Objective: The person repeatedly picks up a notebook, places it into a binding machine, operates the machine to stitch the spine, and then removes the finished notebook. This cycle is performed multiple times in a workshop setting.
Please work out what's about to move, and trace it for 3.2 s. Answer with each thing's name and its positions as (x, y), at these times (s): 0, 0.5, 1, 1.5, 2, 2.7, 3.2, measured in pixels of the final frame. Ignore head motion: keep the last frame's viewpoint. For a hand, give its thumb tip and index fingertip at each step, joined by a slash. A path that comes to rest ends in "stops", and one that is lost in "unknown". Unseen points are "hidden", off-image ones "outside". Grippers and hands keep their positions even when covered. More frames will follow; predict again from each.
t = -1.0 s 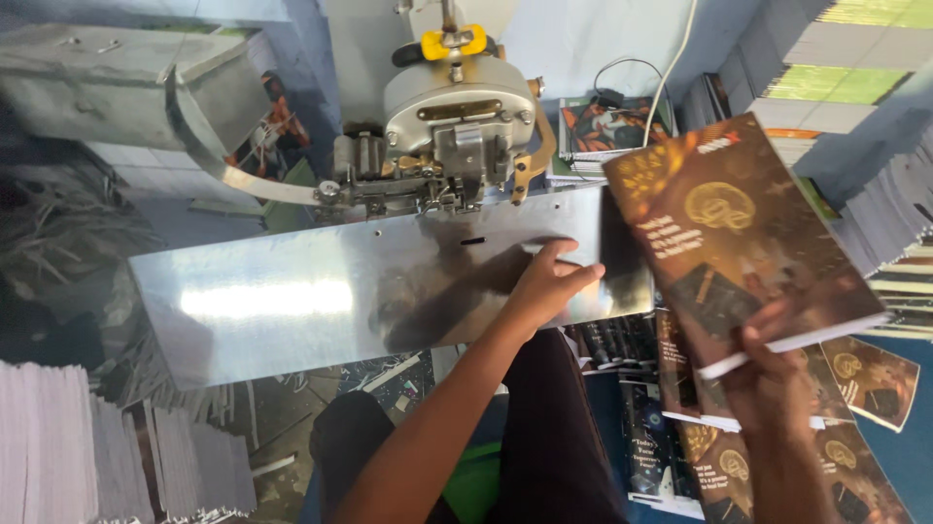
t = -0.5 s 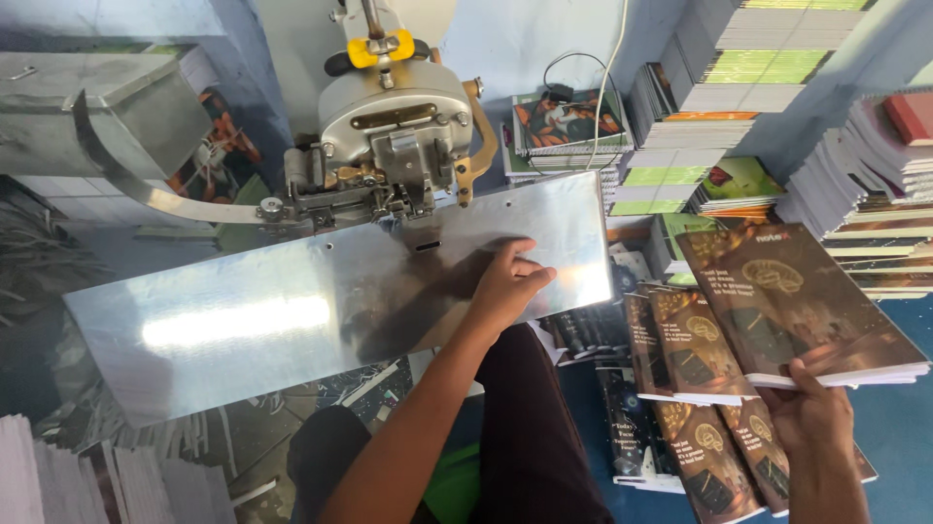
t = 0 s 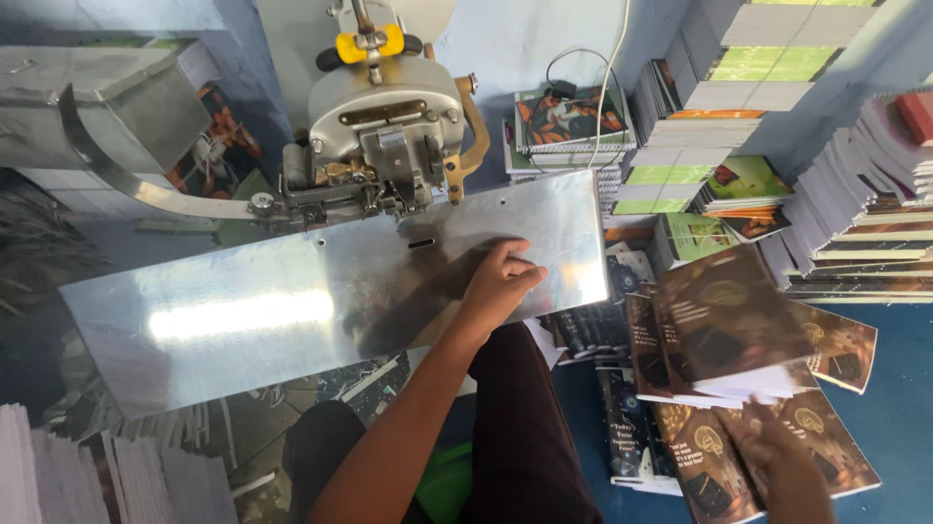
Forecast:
brown notebook with gold brain cover: (732, 317) (738, 335) (787, 339) (746, 349) (746, 349) hidden hidden
left hand: (543, 271)/(527, 246) (542, 272)/(527, 247) (531, 275)/(514, 252) (381, 287)/(375, 286) (318, 298)/(298, 268) (246, 298)/(211, 264) (234, 328)/(199, 295)
right hand: (756, 395)/(747, 400) (750, 375)/(743, 381) (735, 290)/(735, 279) (576, 267)/(586, 239) (431, 279)/(423, 248) (264, 275)/(222, 243) (242, 270)/(229, 238)

